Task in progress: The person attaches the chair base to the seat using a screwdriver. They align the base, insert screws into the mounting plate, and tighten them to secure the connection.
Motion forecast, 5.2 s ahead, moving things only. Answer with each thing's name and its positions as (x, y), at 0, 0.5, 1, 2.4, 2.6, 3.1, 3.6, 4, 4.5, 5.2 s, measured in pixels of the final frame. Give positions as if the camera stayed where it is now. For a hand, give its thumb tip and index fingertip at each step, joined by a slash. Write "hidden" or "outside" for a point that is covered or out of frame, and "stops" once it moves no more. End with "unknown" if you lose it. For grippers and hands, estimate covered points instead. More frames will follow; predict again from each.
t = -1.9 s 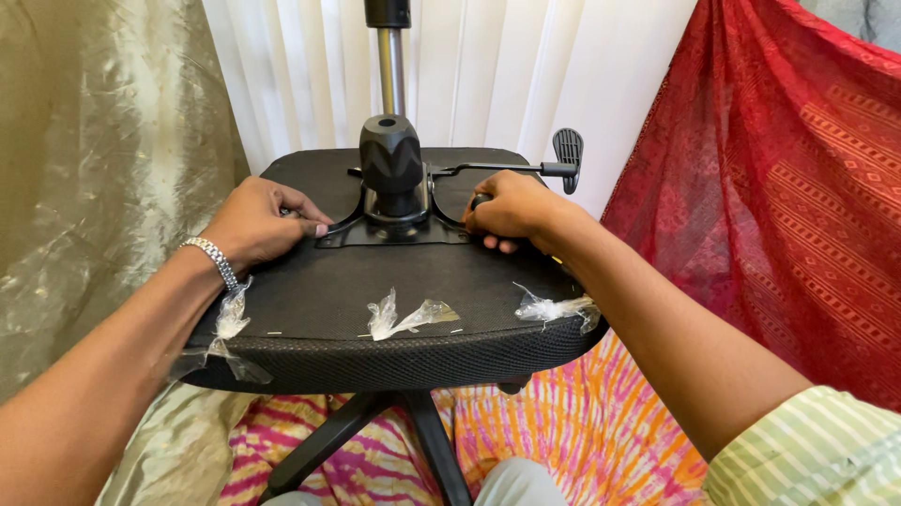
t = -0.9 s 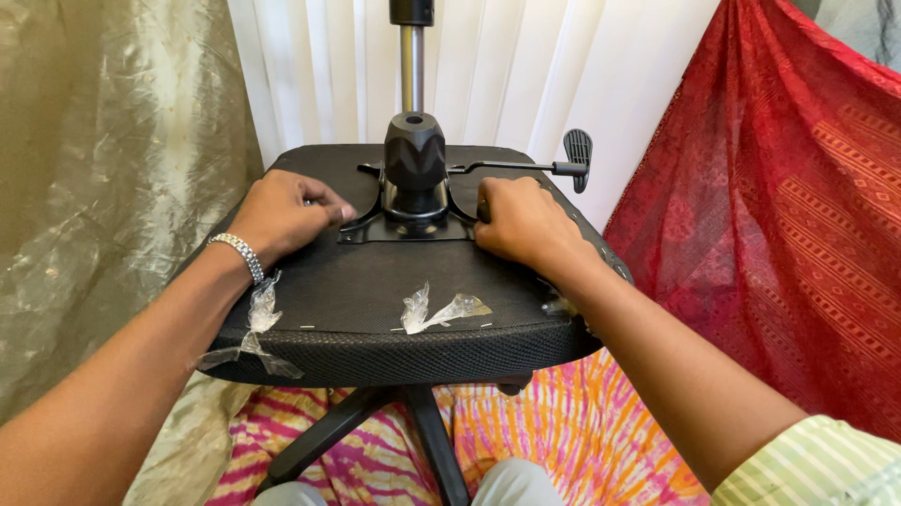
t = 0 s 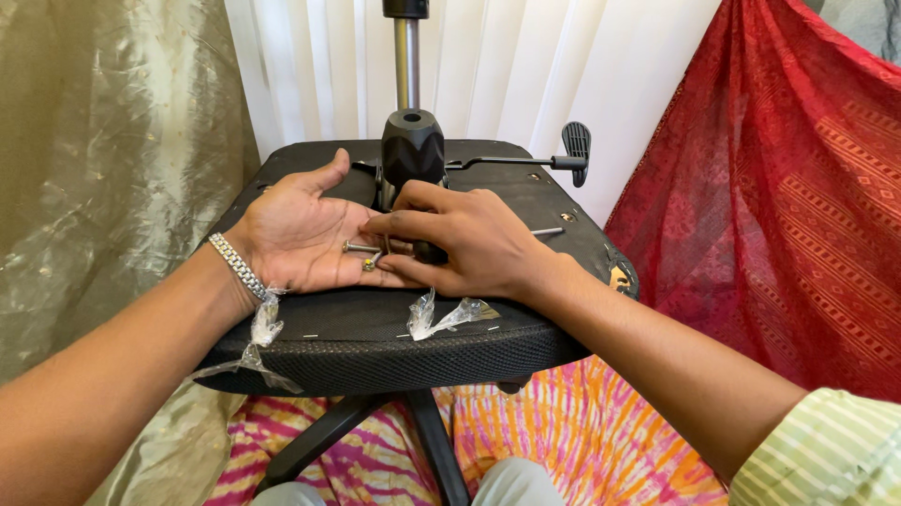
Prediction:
black-handled screwdriver: (486, 243) (476, 245) (496, 211) (464, 225) (458, 227) (424, 209) (392, 132) (382, 124) (343, 123) (322, 129)
brass-headed screw: (370, 261) (393, 238) (416, 214) (370, 239) stops
bunch of metal screws: (363, 247) (358, 249) (296, 235) hidden hidden hidden hidden hidden hidden hidden
left hand: (350, 144)/(429, 238) (347, 152)/(420, 237) (317, 181)/(324, 176) (355, 250)/(358, 237) (359, 251)/(365, 237) (378, 251)/(371, 243) (374, 248)/(373, 245) (376, 248)/(371, 244) (372, 247)/(370, 241) (373, 229)/(375, 230)
right hand: (391, 263)/(368, 229) (384, 272)/(373, 258) (422, 212)/(413, 194) (387, 238)/(376, 223) (381, 242)/(370, 230) (385, 228)/(357, 177) (361, 86)/(356, 40) (355, 68)/(355, 35) (330, 125)/(334, 73) (316, 134)/(309, 105)

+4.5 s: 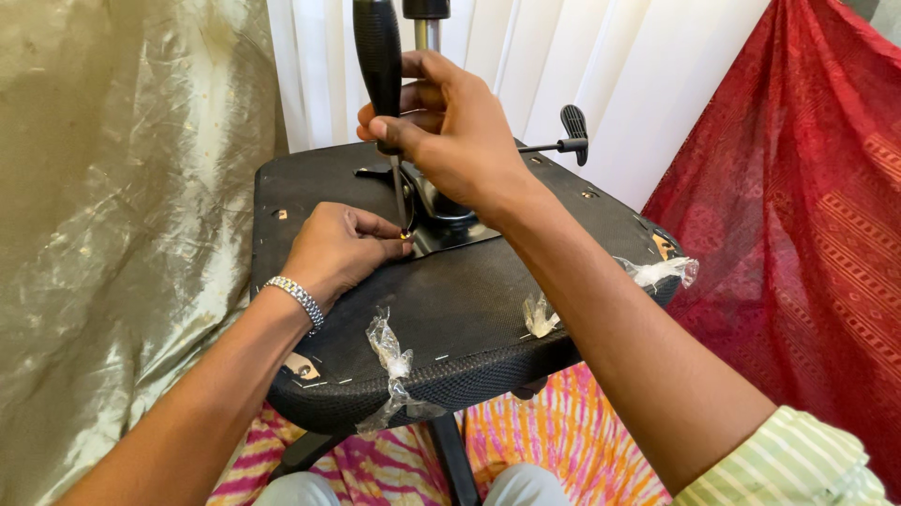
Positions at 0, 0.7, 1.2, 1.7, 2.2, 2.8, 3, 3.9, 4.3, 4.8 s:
black-handled screwdriver: (387, 124) (365, 130) (383, 124) (395, 125) (393, 126) (376, 123) (386, 126) (390, 129) (368, 128) (398, 129)
left hand: (405, 248)/(403, 241) (407, 230)/(408, 230) (406, 224)/(407, 222) (402, 225)/(403, 222) (403, 228)/(405, 222) (399, 223)/(404, 218) (403, 230)/(401, 226) (408, 231)/(402, 232) (402, 229)/(406, 228) (402, 221)/(402, 218)
right hand: (375, 127)/(381, 73) (360, 135)/(353, 104) (352, 135)/(362, 123) (353, 139)/(400, 118) (365, 146)/(407, 115) (356, 132)/(366, 115) (356, 142)/(403, 122) (354, 145)/(393, 112) (364, 133)/(345, 108) (347, 143)/(378, 118)

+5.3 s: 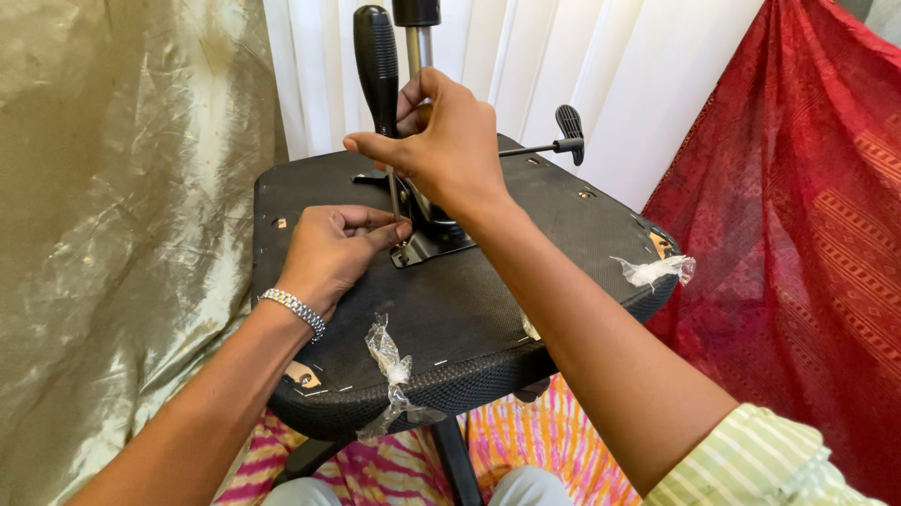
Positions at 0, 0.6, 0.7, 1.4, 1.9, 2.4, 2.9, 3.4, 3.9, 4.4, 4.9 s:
black-handled screwdriver: (386, 131) (380, 130) (384, 132) (383, 125) (386, 124) (398, 117) (386, 130) (390, 130) (388, 130) (391, 130) (393, 137)
brass-headed screw: (401, 246) (403, 248) (405, 248) (402, 253) (403, 267) stops
left hand: (406, 229)/(406, 225) (405, 229)/(412, 222) (409, 233)/(410, 231) (403, 240)/(403, 240) (403, 249)/(403, 251) (410, 262)/(406, 262) (403, 262)/(401, 262) (403, 260)/(399, 263) (402, 259)/(400, 263) (397, 257)/(399, 260) (404, 260)/(405, 258)
right hand: (355, 142)/(404, 121) (356, 106)/outside (351, 107)/outside (365, 71)/outside (375, 52)/outside (368, 38)/outside (336, 74)/outside (358, 70)/outside (368, 70)/outside (371, 65)/(355, 3) (342, 81)/(350, 9)

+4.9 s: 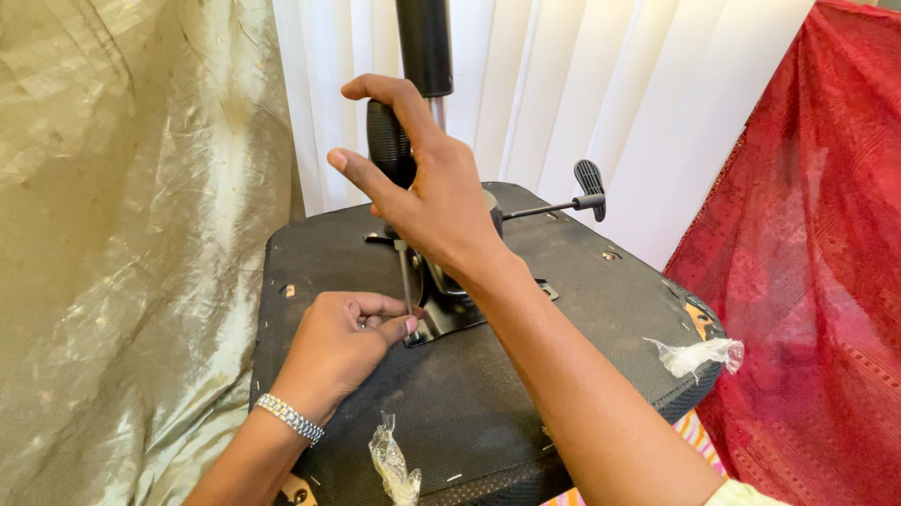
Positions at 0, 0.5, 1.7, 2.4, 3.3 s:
right hand: (346, 166)/(354, 95) (352, 167)/(353, 96) (366, 158)/(353, 95) (388, 154)/(356, 75) (387, 151)/(360, 84)

